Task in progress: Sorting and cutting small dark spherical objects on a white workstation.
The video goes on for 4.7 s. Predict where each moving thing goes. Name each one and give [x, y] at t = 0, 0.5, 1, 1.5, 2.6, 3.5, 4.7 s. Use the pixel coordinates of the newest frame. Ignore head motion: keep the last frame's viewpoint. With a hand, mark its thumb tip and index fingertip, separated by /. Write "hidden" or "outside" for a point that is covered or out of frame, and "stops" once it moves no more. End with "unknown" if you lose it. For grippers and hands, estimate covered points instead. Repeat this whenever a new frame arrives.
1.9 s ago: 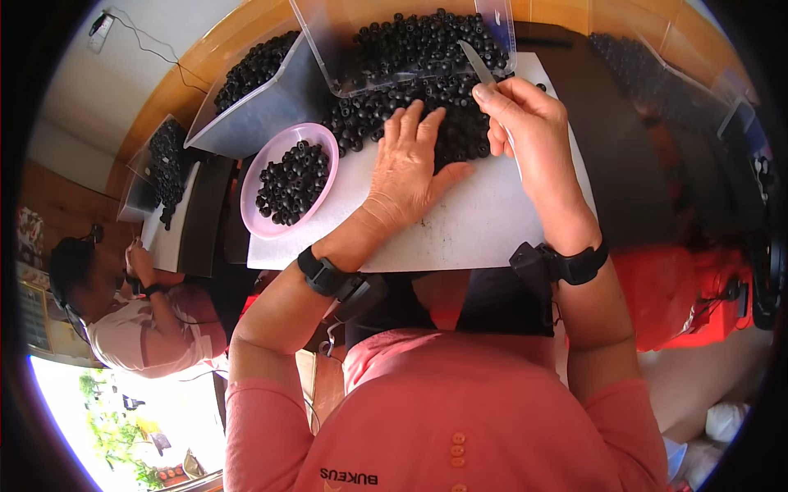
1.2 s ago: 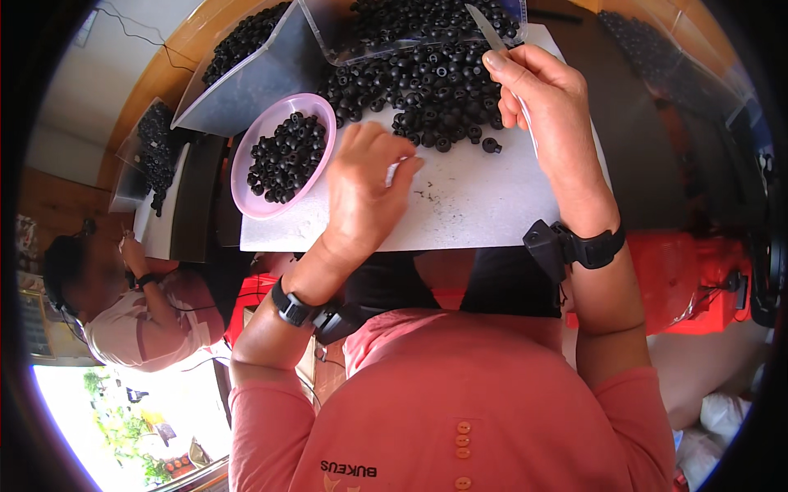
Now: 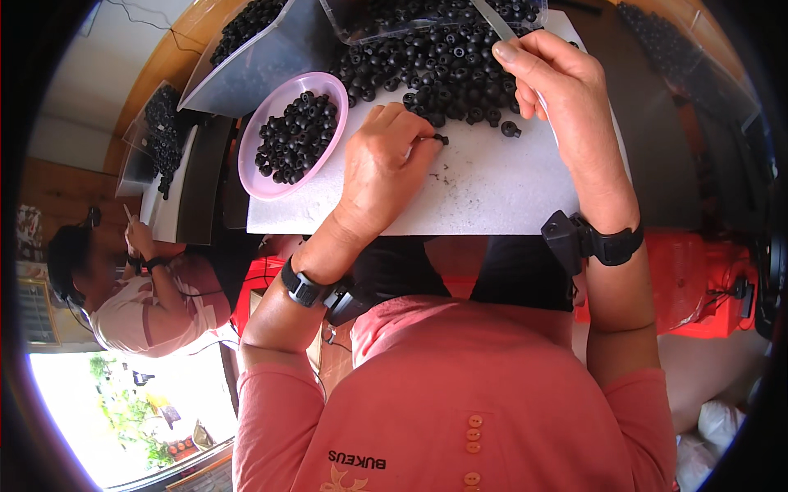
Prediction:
small metal knife: [501, 28] [493, 33] [488, 36] [466, 55] [445, 82] [441, 92] [448, 76]
small black bead: [442, 139] [439, 136] [431, 136] [420, 129] [445, 103] stops
left hand: [425, 143]/[427, 130] [436, 140]/[438, 129] [444, 143]/[423, 135] [418, 135]/[415, 122] [432, 103]/[447, 97] [432, 103]/[442, 105] [434, 102]/[451, 95]
right hand: [499, 50]/[504, 69] [491, 51]/[497, 70] [486, 54]/[494, 75] [470, 80]/[499, 101] [463, 90]/[478, 110] [463, 97]/[478, 117] [468, 82]/[483, 106]

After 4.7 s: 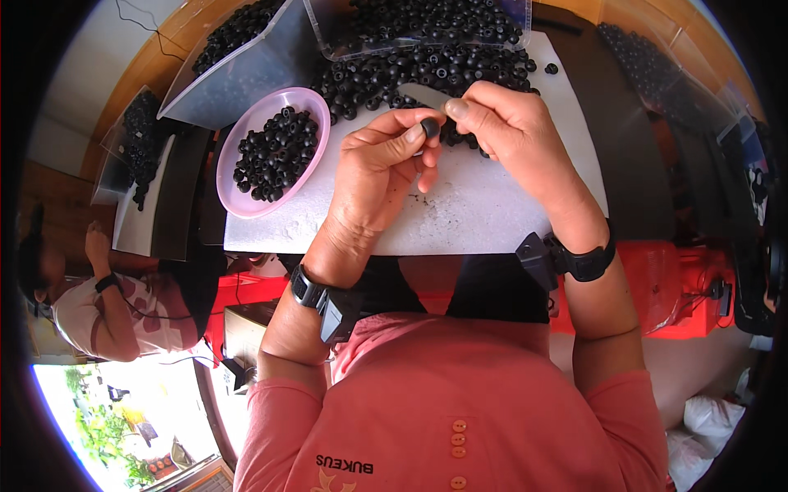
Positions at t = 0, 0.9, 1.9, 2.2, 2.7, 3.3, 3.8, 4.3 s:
small metal knife: [433, 98] [425, 119] [423, 121] [435, 100] [482, 43] [515, 36] [500, 35] [449, 78]
small black bead: hidden hidden hidden hidden hidden [474, 165] [476, 154] [441, 123]
left hand: [418, 124]/[435, 117] [419, 128]/[432, 134] [419, 130]/[428, 136] [413, 126]/[430, 119] [289, 142]/[284, 117] [461, 171]/[482, 156] [472, 163]/[470, 149] [431, 118]/[443, 118]
right hand: [454, 105]/[466, 128] [446, 119]/[467, 141] [444, 126]/[457, 144] [457, 104]/[467, 133] [501, 59]/[495, 97] [533, 48]/[520, 85] [515, 48]/[508, 78] [456, 101]/[479, 117]

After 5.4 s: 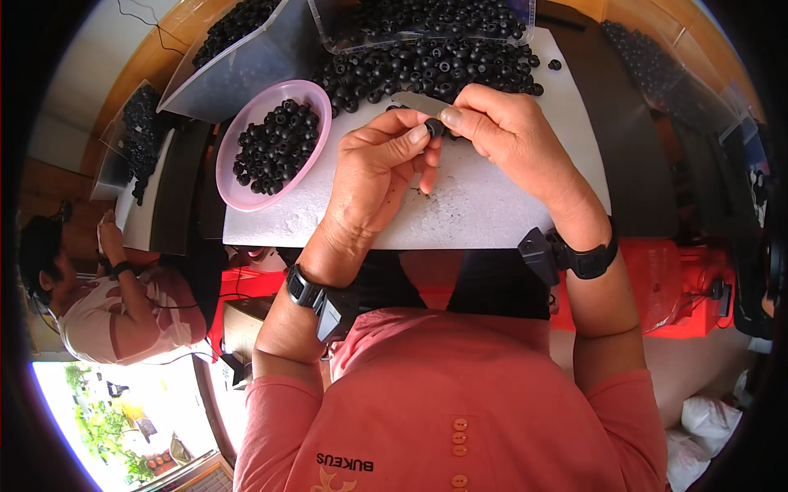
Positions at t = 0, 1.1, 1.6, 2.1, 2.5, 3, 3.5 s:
small metal knife: [428, 106] [427, 110] [426, 111] [423, 123] [429, 101] [442, 83] [420, 113]
small black bead: [435, 128] [431, 130] [430, 131] [428, 138] [425, 123] [281, 116] [421, 137]
left hand: [419, 124]/[432, 120] [417, 124]/[428, 125] [416, 124]/[428, 126] [413, 126]/[430, 126] [412, 118]/[430, 114] [281, 123]/[291, 109] [407, 130]/[423, 130]
right hand: [448, 114]/[467, 133] [446, 118]/[464, 136] [445, 121]/[463, 137] [435, 149]/[451, 156] [452, 108]/[464, 127] [461, 99]/[470, 121] [443, 122]/[456, 139]

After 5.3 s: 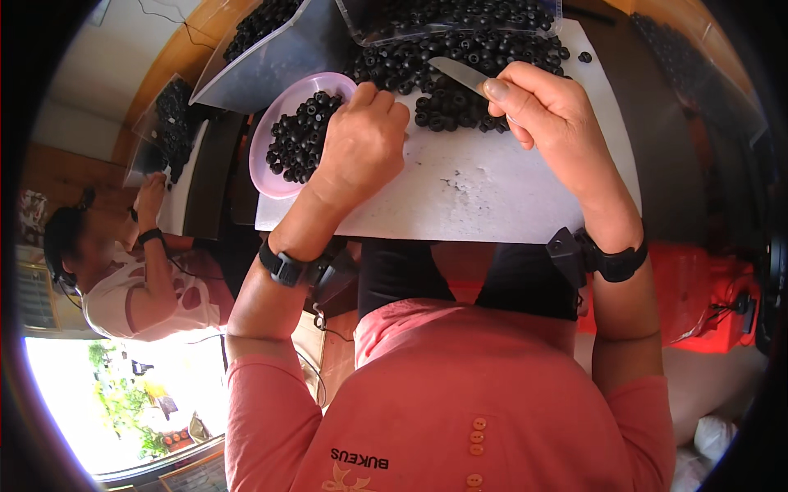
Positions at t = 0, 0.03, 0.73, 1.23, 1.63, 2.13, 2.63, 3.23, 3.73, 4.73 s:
small metal knife: [469, 77] [468, 78] [460, 93] [457, 98] [454, 103] [446, 118] [463, 78] [467, 77] [480, 67] [476, 66]
small black bead: hidden hidden [436, 128] [463, 120] [462, 122] [462, 115] [461, 109] [394, 115] hidden hidden
left hand: [398, 133]/[402, 124] [399, 136]/[401, 126] [432, 136]/[441, 122] [449, 116]/[460, 114] [448, 117]/[458, 118] [446, 118]/[460, 113] [448, 110]/[464, 96] [384, 123]/[396, 105] [402, 129]/[404, 119] [410, 140]/[400, 132]
right hand: [491, 86]/[499, 114] [490, 85]/[499, 114] [482, 102]/[497, 126] [479, 104]/[491, 126] [477, 110]/[489, 128] [465, 130]/[475, 137] [478, 94]/[490, 115] [478, 99]/[496, 120] [490, 89]/[503, 109] [488, 91]/[502, 107]

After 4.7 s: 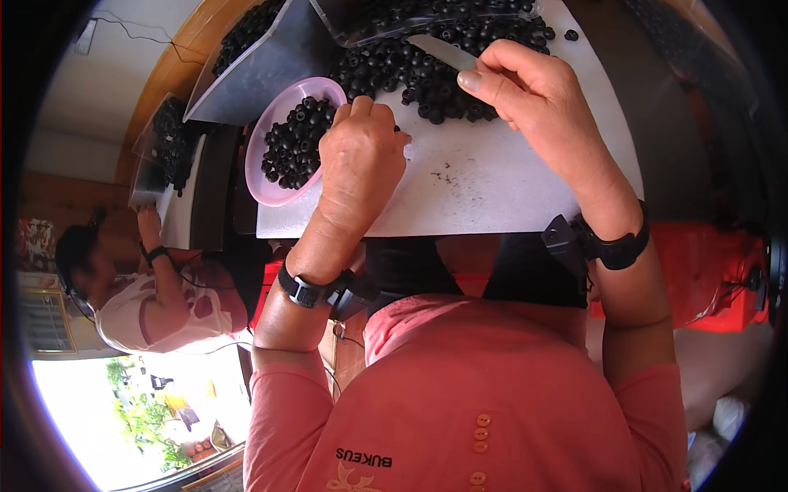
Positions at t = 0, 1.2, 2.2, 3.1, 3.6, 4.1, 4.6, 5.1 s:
small metal knife: [452, 55] [446, 61] [436, 71] [436, 92] [434, 94] [434, 107] [441, 84] [438, 88]
small black bead: [396, 129] [430, 111] [440, 106] [446, 111] [445, 113] [446, 122] [447, 106] [451, 109]
left hand: [399, 136]/[388, 129] [423, 112]/[435, 96] [428, 103]/[448, 98] [431, 107]/[441, 107] [431, 106]/[442, 108] [432, 112]/[446, 112] [430, 105]/[448, 100] [434, 106]/[448, 104]
right hand: [466, 79]/[484, 94] [462, 94]/[488, 99] [458, 87]/[470, 99] [457, 96]/[474, 114] [456, 100]/[470, 112] [452, 122]/[468, 131] [464, 90]/[476, 113] [462, 93]/[476, 113]

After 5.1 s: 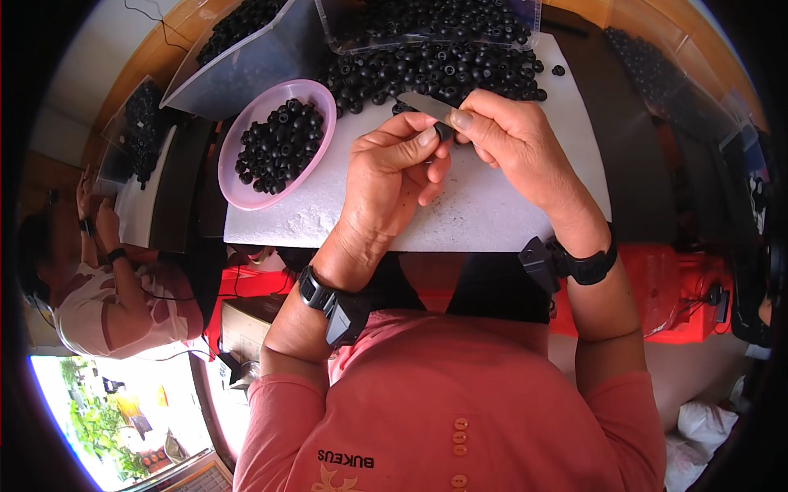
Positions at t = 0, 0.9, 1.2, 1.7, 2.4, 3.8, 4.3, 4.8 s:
small metal knife: [435, 108] [435, 115] [425, 127] [441, 98] [451, 83] [451, 85] [439, 102] [436, 104]
small black bead: [443, 130] [443, 136] [438, 121] [451, 134] [277, 121] hidden hidden hidden
small black bead: hidden hidden hidden hidden hidden [400, 142] [425, 129] [438, 128]
left hand: [428, 125]/[441, 124] [430, 129]/[439, 129] [422, 122]/[441, 117] [435, 128]/[447, 120] [278, 132]/[274, 109] [399, 146]/[396, 136] [417, 129]/[429, 123] [425, 122]/[440, 120]
right hand: [458, 116]/[466, 137] [459, 122]/[468, 139] [456, 130]/[461, 145] [452, 115]/[462, 140] [466, 104]/[475, 127] [464, 108]/[478, 125] [459, 115]/[470, 135] [455, 108]/[464, 133]

